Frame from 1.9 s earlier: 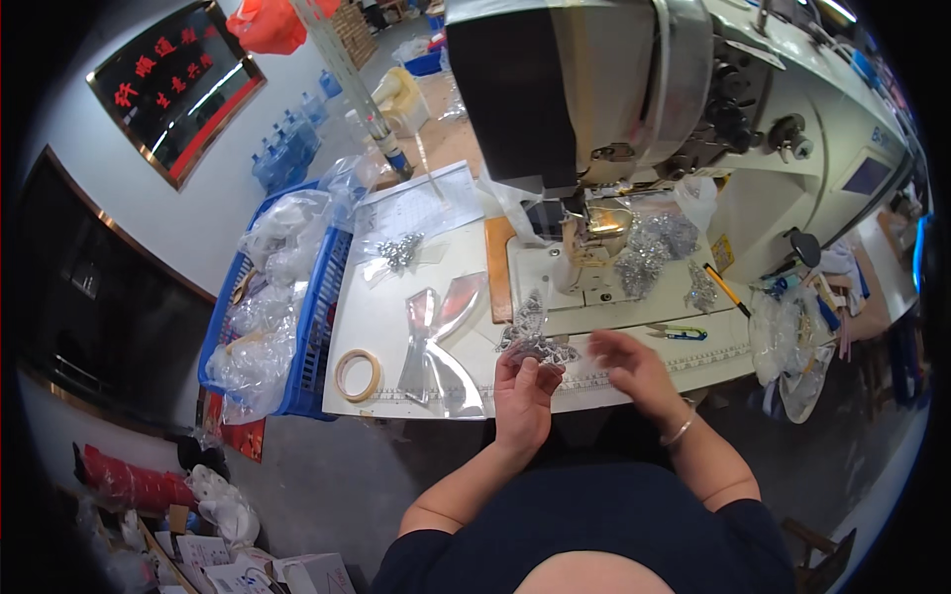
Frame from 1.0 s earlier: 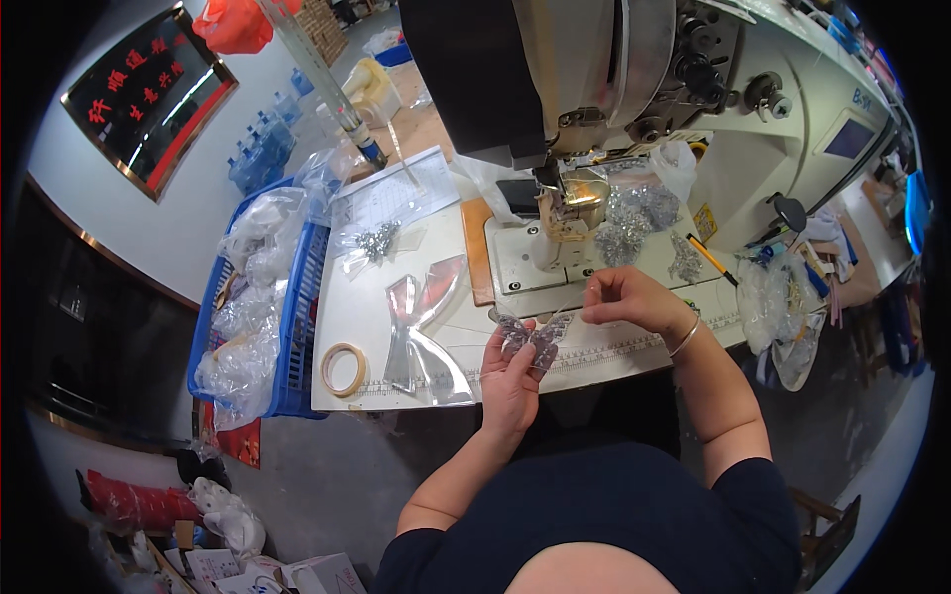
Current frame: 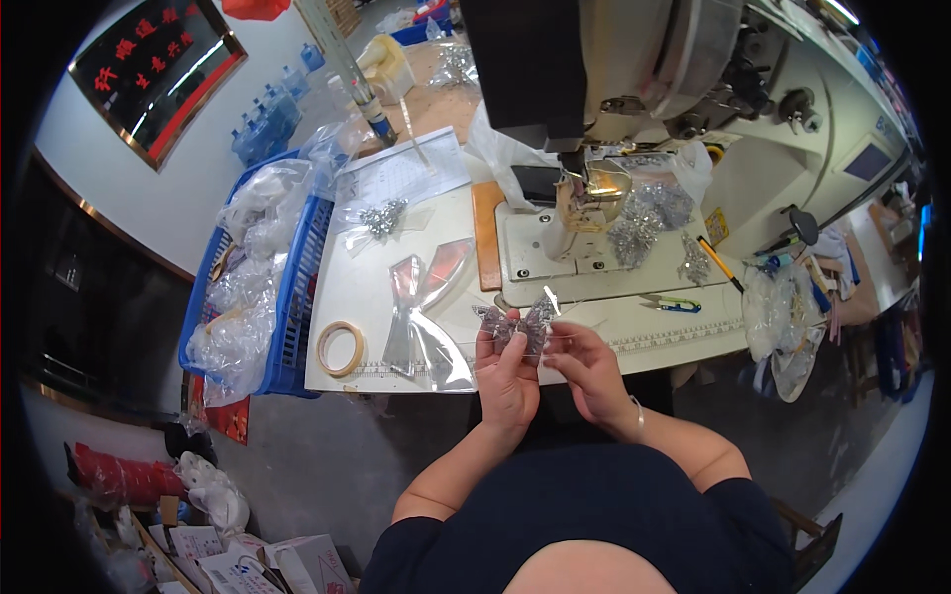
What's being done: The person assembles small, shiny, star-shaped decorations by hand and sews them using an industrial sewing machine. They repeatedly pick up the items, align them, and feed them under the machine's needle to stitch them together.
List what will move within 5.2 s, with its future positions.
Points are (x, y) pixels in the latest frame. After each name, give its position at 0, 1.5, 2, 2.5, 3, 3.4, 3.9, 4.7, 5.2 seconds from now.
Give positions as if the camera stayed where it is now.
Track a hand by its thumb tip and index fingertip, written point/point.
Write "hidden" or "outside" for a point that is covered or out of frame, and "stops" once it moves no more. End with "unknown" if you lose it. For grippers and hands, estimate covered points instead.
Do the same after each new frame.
rhinestone butterfly with clear plastic backing: (516, 325) (513, 334) (524, 334) (541, 346) (541, 345) (542, 346) (533, 350) stops
left hand: (517, 338)/(493, 311) (512, 349)/(488, 303) (524, 348)/(501, 305) (505, 332)/(532, 305) (508, 332)/(534, 307) (508, 333)/(536, 307) (529, 345)/(521, 311) (533, 348)/(522, 319) (504, 343)/(528, 317)
right hand: (554, 357)/(558, 326) (572, 299)/(578, 247) (591, 287)/(609, 241) (523, 318)/(528, 312) (526, 320)/(533, 313) (522, 314)/(531, 307) (510, 320)/(519, 313) (522, 333)/(524, 314) (522, 326)/(526, 318)

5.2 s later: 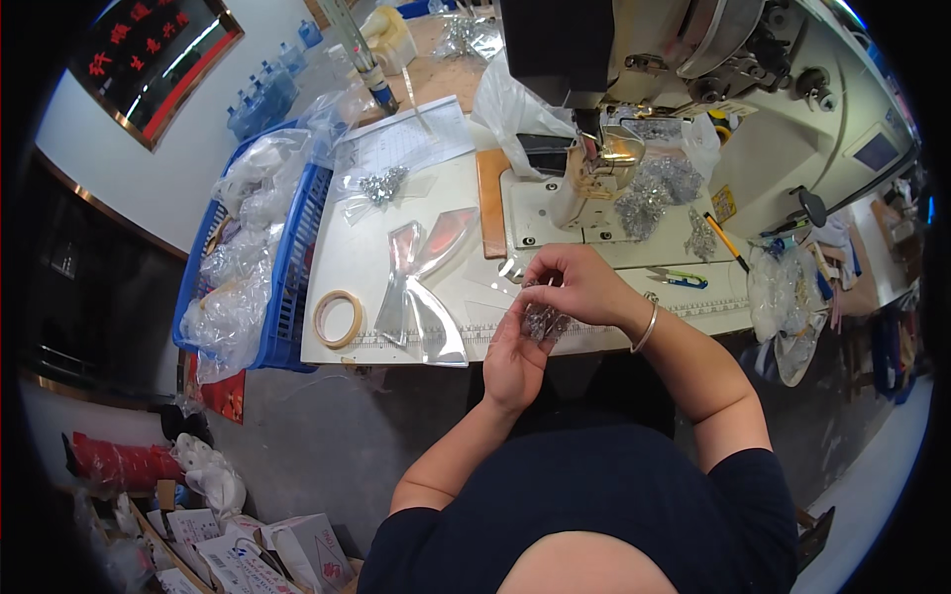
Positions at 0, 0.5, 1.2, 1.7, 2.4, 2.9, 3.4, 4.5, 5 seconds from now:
rhinestone butterfly with clear plastic backing: (541, 318) (534, 314) (531, 314) (536, 319) (539, 287) (544, 291) (561, 297) (599, 241) (593, 264)
left hand: (509, 312)/(533, 286) (531, 317)/(528, 286) (523, 319)/(517, 292) (534, 321)/(531, 300) (527, 309)/(529, 297) (531, 317)/(542, 318) (559, 320)/(554, 228) (593, 260)/(595, 237) (595, 268)/(593, 268)
right hand: (529, 294)/(533, 286) (523, 304)/(529, 278) (558, 327)/(561, 303) (531, 306)/(537, 294) (557, 272)/(553, 263) (592, 309)/(575, 302) (591, 288)/(587, 290) (623, 227)/(626, 233) (618, 259)/(614, 235)

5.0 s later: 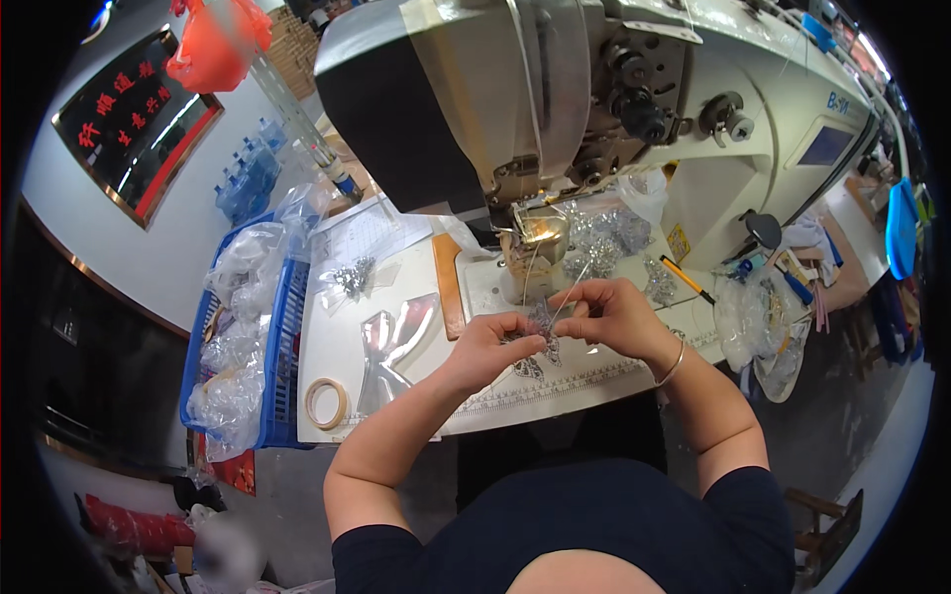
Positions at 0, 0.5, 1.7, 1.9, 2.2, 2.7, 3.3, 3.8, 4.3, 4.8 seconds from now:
rhinestone butterfly with clear plastic backing: (538, 339) (540, 354) (529, 249) (525, 248) (527, 251) (526, 251) (527, 252) (527, 252) (523, 245) (527, 366)
left hand: (540, 342)/(540, 341) (542, 358)/(539, 355) (513, 254)/(517, 180) (511, 250)/(513, 188) (510, 255)/(513, 194) (510, 257)/(521, 182) (509, 260)/(517, 196) (508, 260)/(513, 204) (509, 264)/(511, 218) (528, 394)/(519, 356)
right hand: (559, 331)/(555, 307) (555, 336)/(560, 334) (545, 223)/(550, 205) (544, 219)/(549, 203) (551, 224)/(558, 210) (549, 213)/(562, 216) (549, 216)/(561, 218) (548, 222)/(553, 203) (548, 226)/(563, 226) (646, 344)/(642, 330)

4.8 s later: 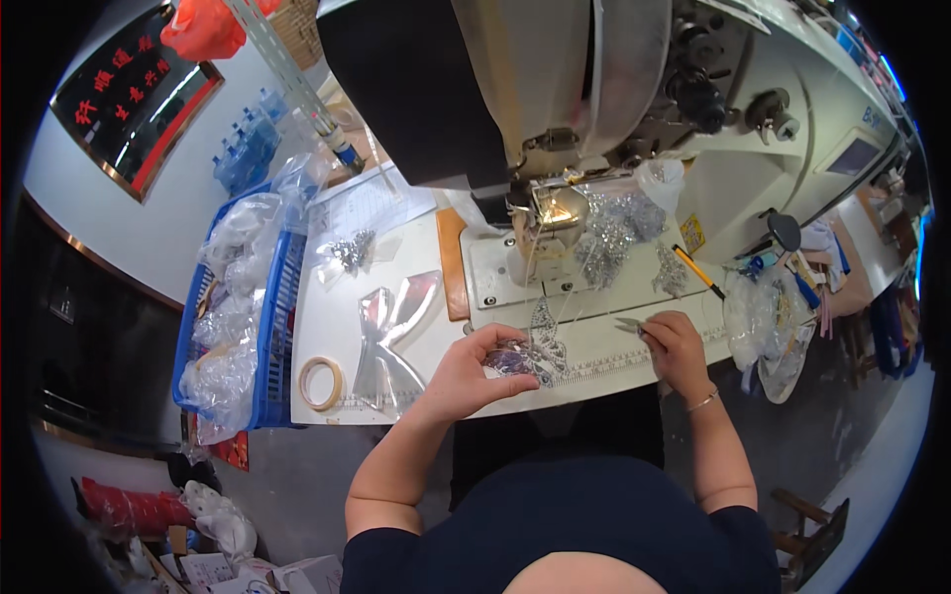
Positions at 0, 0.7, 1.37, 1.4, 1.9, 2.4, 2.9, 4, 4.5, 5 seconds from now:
rhinestone butterfly with clear plastic backing: (535, 353) (523, 385) (484, 392) (481, 387) (491, 394) (498, 392) (502, 402) (492, 395) (466, 384) (319, 234)
green and blue thread snips: (639, 330) (579, 367) (520, 367) (525, 362) (532, 389) (550, 388) (524, 385) (605, 340) (629, 389) (672, 322)
left hand: (535, 384)/(527, 343) (529, 406)/(517, 363) (512, 399)/(506, 355) (504, 391)/(503, 355) (508, 410)/(516, 382) (490, 392)/(503, 369) (505, 397)/(514, 378) (503, 403)/(500, 370) (473, 394)/(479, 392) (304, 242)/(303, 233)
right hand: (654, 336)/(652, 321) (562, 368)/(571, 345) (519, 360)/(486, 361) (518, 359)/(485, 359) (519, 397)/(515, 378) (550, 388)/(522, 365) (541, 385)/(530, 372) (606, 341)/(600, 326) (618, 401)/(635, 365) (675, 324)/(676, 311)

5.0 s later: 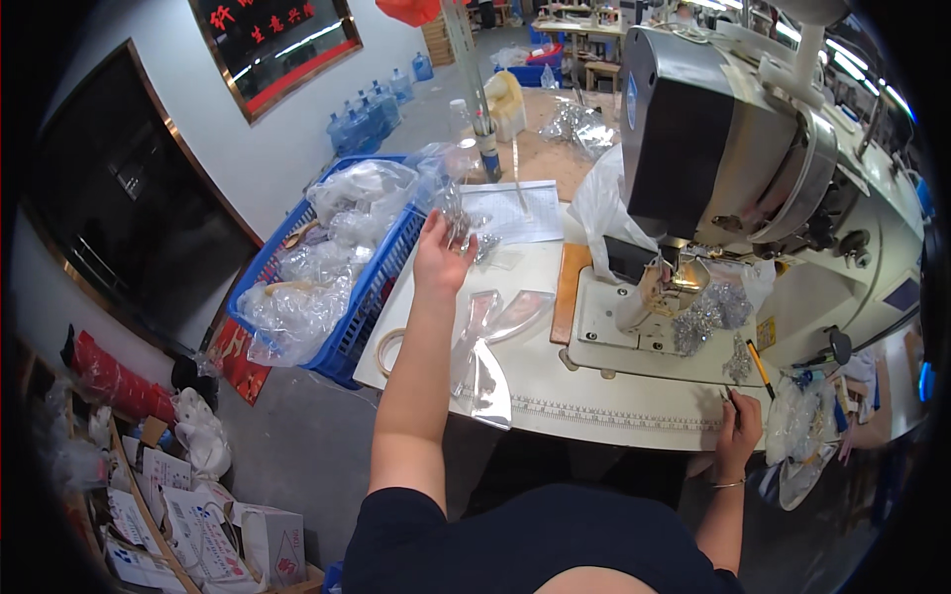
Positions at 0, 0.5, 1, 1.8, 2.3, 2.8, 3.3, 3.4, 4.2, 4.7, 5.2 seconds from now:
rhinestone butterfly with clear plastic backing: (455, 220) (454, 216) (464, 244) (481, 249) stops
clear plastic cutout: (489, 340) (489, 340) (489, 340) (498, 329) (474, 383) (554, 387) (551, 384) (550, 389) (620, 435) (604, 409) (601, 408)
rhinestone butterfly: hidden hidden hidden hidden (689, 328) (689, 322) (684, 389) (671, 387) (629, 390) (620, 387) (616, 389)
left hand: (437, 221)/(437, 213) (454, 228)/(444, 226) (466, 249)/(462, 264) (487, 338)/(493, 334) (467, 356)/(459, 340) (560, 370)/(563, 355) (547, 370)/(556, 350) (548, 371)/(559, 353) (610, 407)/(625, 396) (601, 396)/(605, 384) (603, 397)/(600, 386)
right hand: (731, 405)/(735, 394) (725, 403)/(730, 394) (717, 402)/(724, 389) (527, 313)/(514, 293) (565, 346)/(566, 345) (707, 324)/(698, 306) (696, 392)/(706, 378) (693, 402)/(714, 382) (630, 401)/(637, 367) (623, 408)/(624, 382) (618, 410)/(619, 387)

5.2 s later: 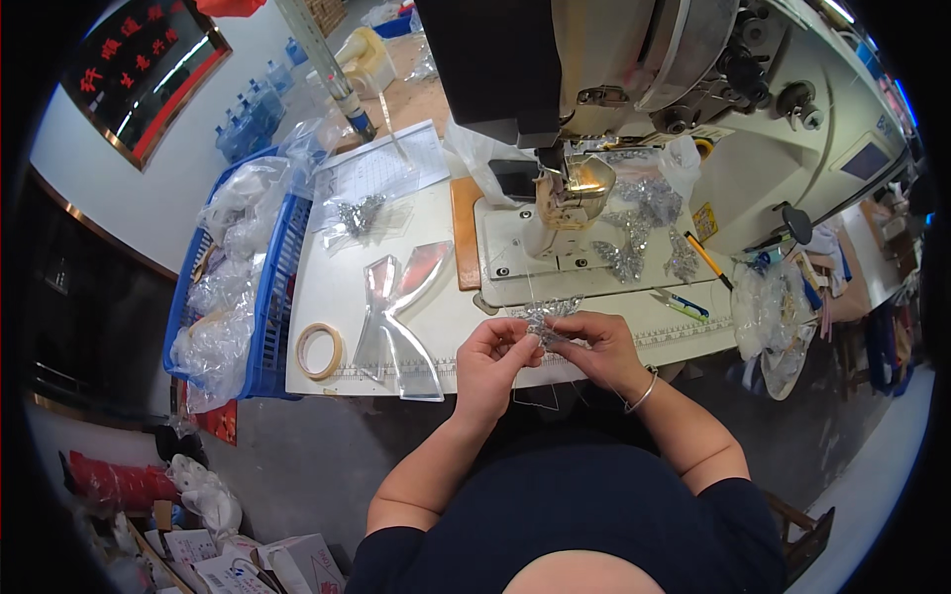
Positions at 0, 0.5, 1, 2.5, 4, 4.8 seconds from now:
rhinestone butterfly: (545, 324) (548, 327) (550, 332) (541, 331) (548, 331) (547, 344)
right hand: (555, 347)/(548, 321) (556, 353)/(554, 310) (559, 357)/(557, 320) (560, 351)/(539, 306) (564, 356)/(548, 294) (570, 354)/(554, 317)

